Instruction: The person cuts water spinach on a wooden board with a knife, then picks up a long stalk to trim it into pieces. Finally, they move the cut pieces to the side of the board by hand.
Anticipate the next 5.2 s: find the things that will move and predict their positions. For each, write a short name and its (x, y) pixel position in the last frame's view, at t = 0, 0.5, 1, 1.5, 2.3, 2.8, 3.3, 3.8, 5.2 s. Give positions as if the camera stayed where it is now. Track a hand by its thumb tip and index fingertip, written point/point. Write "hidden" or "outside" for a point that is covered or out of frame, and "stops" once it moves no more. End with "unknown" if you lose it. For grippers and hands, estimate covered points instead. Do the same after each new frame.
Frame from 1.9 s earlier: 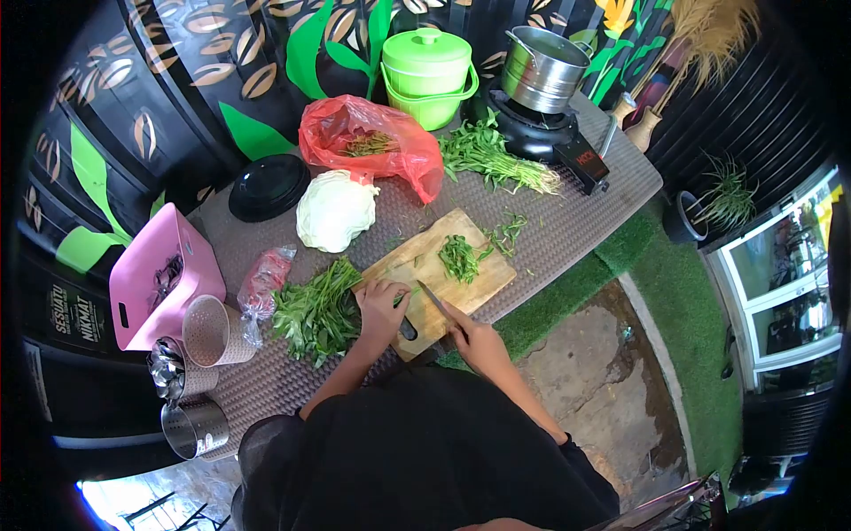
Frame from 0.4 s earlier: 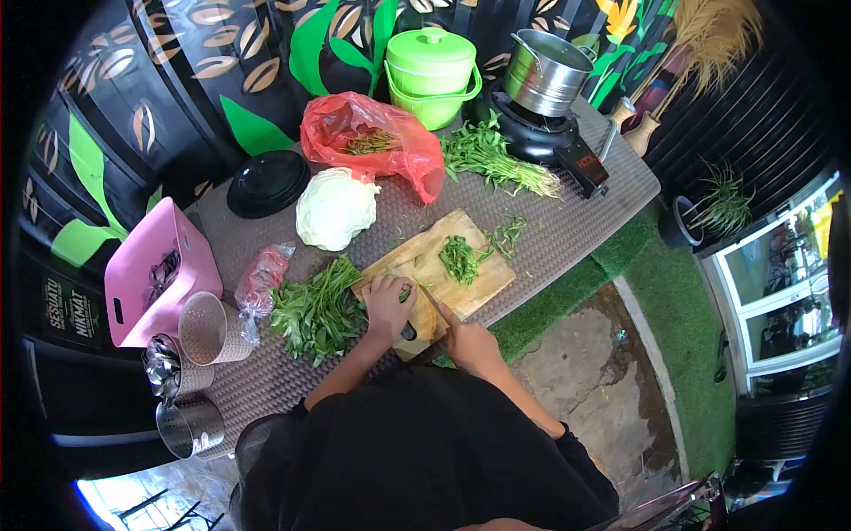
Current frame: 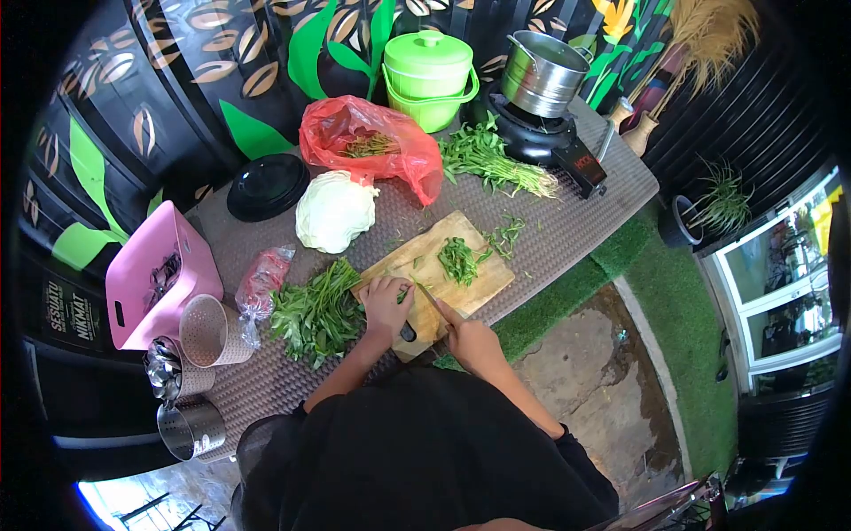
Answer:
kitchen knife: (436, 305) (439, 298) (458, 288) (444, 312) (441, 310) (447, 306) (435, 311) (433, 293) (416, 274)
short water spinach sprig: (403, 293) (393, 298) (419, 288) (412, 293) (411, 296) (406, 294) (400, 289) (417, 265) (429, 254)
left hand: (411, 290)/(408, 287) (397, 293)/(393, 289) (431, 288)/(425, 282) (417, 298)/(412, 287) (418, 297)/(415, 292) (411, 289)/(410, 285) (368, 287)/(372, 277) (365, 298)/(372, 290) (334, 275)/(329, 269)
right hand: (450, 329)/(442, 299) (453, 324)/(445, 294) (469, 321)/(468, 290) (456, 338)/(452, 306) (451, 334)/(446, 305) (459, 333)/(458, 301) (448, 327)/(436, 302) (448, 320)/(443, 292) (420, 295)/(416, 288)

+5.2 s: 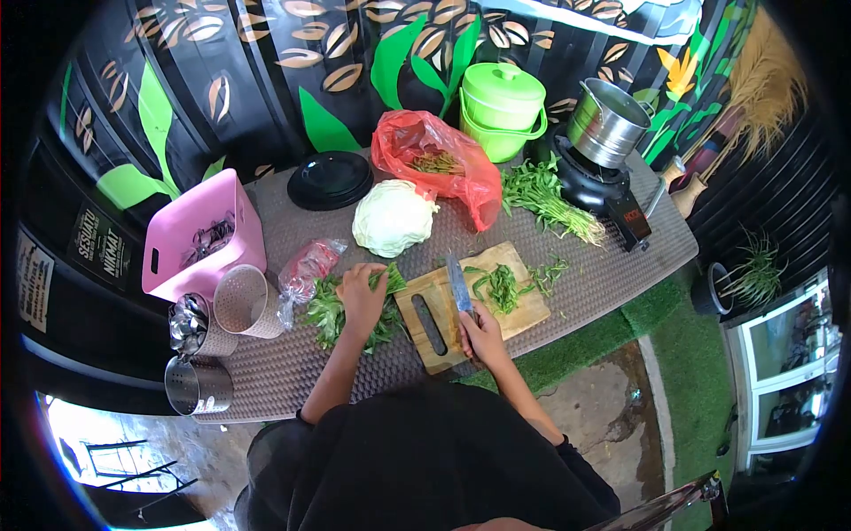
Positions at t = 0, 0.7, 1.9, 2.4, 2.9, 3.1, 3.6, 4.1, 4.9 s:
kitchen knife: (461, 292) (498, 295) (502, 293) (499, 298) (487, 303) (485, 305) (496, 299) stops
long water spinach stalk: (375, 281) (446, 314) (456, 317) (459, 316) (456, 317) (458, 316) (460, 313) (475, 303) (481, 314)
left hand: (383, 277)/(380, 270) (467, 295)/(468, 286) (480, 304)/(485, 298) (480, 306)/(485, 300) (476, 304)/(480, 298) (481, 302)/(484, 292) (479, 291)/(483, 279) (478, 302)/(479, 298) (481, 319)/(482, 315)
right hand: (461, 313)/(458, 306) (494, 316)/(495, 319) (497, 314)/(496, 315) (493, 322)/(489, 318) (484, 329)/(483, 324) (482, 331)/(482, 324) (490, 325)/(486, 317) (492, 326)/(497, 302) (488, 325)/(495, 307)

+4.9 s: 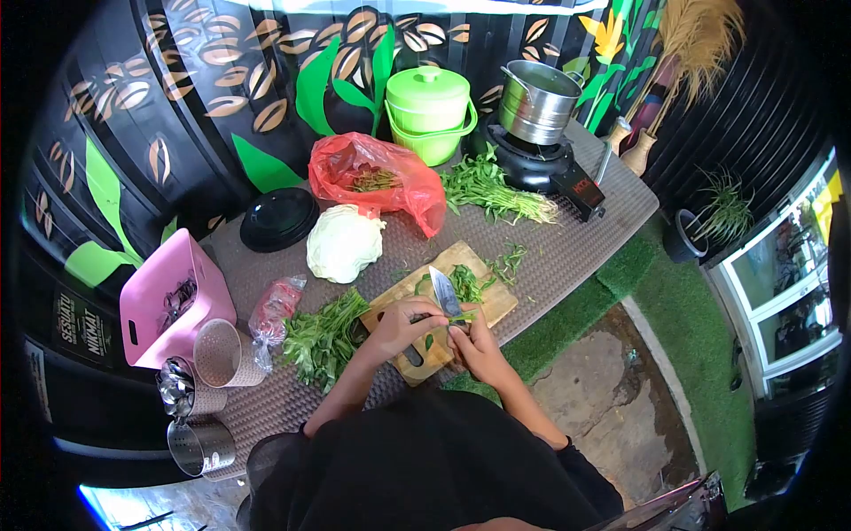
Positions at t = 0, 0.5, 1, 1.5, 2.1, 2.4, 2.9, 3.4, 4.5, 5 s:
kitchen knife: (449, 300) (458, 294) (456, 295) (449, 297) (458, 294) (456, 297) (454, 297) (457, 298) (448, 305) (485, 294)
left hand: (443, 324)/(444, 320) (440, 320)/(441, 314) (443, 319)/(444, 317) (444, 321)/(444, 321) (444, 321)/(444, 316) (444, 321)/(444, 317) (445, 320)/(445, 317) (443, 319)/(443, 319) (441, 323)/(439, 316) (431, 324)/(425, 317)
right hand: (451, 329)/(454, 309) (456, 324)/(457, 306) (452, 327)/(461, 328) (449, 328)/(452, 319) (454, 326)/(459, 326) (451, 326)/(458, 332) (451, 327)/(460, 330) (453, 328)/(457, 324) (447, 334)/(456, 327) (461, 312)/(466, 302)

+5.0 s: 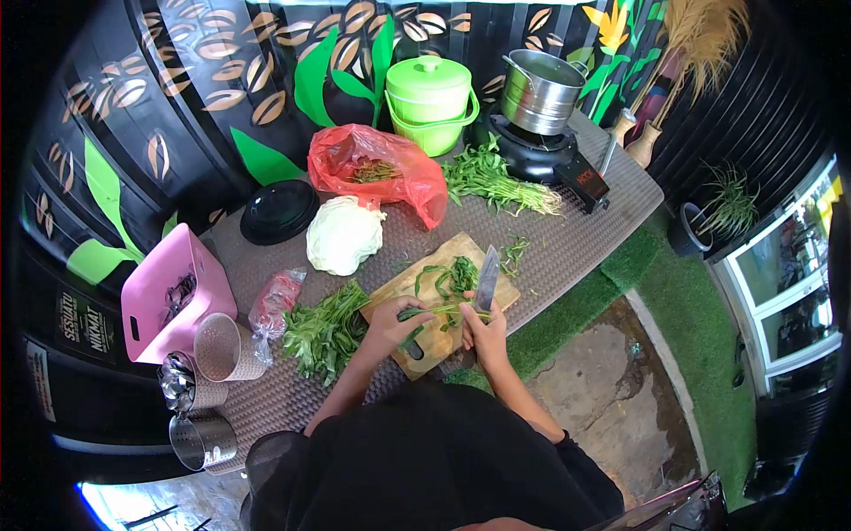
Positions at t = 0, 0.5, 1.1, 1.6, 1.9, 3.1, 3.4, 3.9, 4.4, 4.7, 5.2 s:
kitchen knife: (485, 287) (470, 306) (473, 306) (441, 290) (459, 295) (434, 338) (435, 338) (437, 336) (436, 332) (446, 334) (429, 347)
long water spinach stalk: (428, 312) (404, 315) (417, 315) (413, 317) (414, 317) (420, 312) (422, 312) (422, 311) (420, 310) (413, 311) (410, 321)
left hand: (431, 317)/(425, 311) (400, 327)/(390, 313) (414, 322)/(412, 315) (412, 321)/(409, 317) (410, 321)/(408, 318) (416, 316)/(418, 309) (417, 317)/(419, 311) (417, 318)/(419, 313) (415, 319)/(418, 313) (413, 321)/(417, 311) (408, 327)/(406, 318)
right hand: (461, 306)/(466, 295) (474, 326)/(482, 317) (486, 323)/(489, 316) (447, 309)/(451, 302) (463, 315)/(469, 306) (444, 364)/(441, 332) (444, 365)/(439, 333) (444, 363)/(441, 327) (443, 358)/(440, 324) (449, 360)/(449, 329) (438, 377)/(437, 348)

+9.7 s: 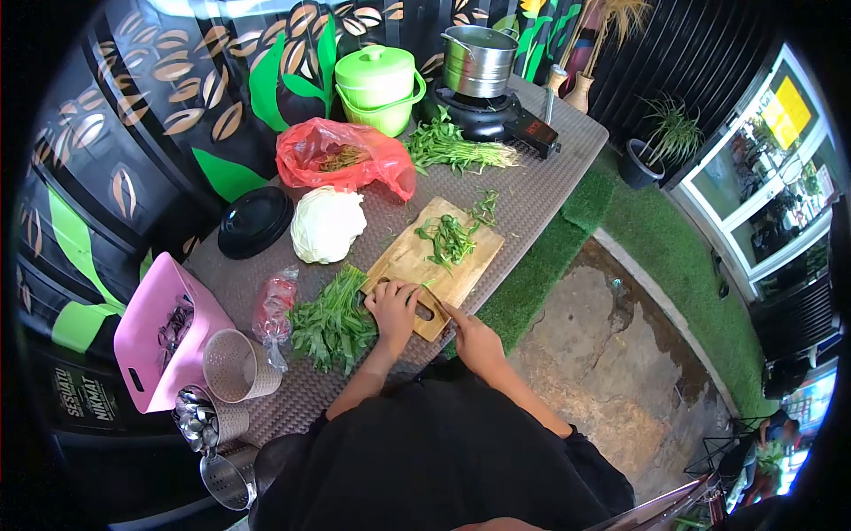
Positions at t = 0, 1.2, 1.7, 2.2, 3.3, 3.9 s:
kitchen knife: (441, 304) (445, 282) (452, 277) (450, 299) (446, 305) (455, 306)
long water spinach stalk: (416, 288) (409, 278) (407, 273) (419, 284) (420, 293) (415, 297)
right hand: (458, 328)/(447, 303) (458, 305)/(448, 279) (464, 301)/(461, 273) (464, 327)/(459, 298) (463, 330)/(453, 304) (470, 331)/(464, 302)

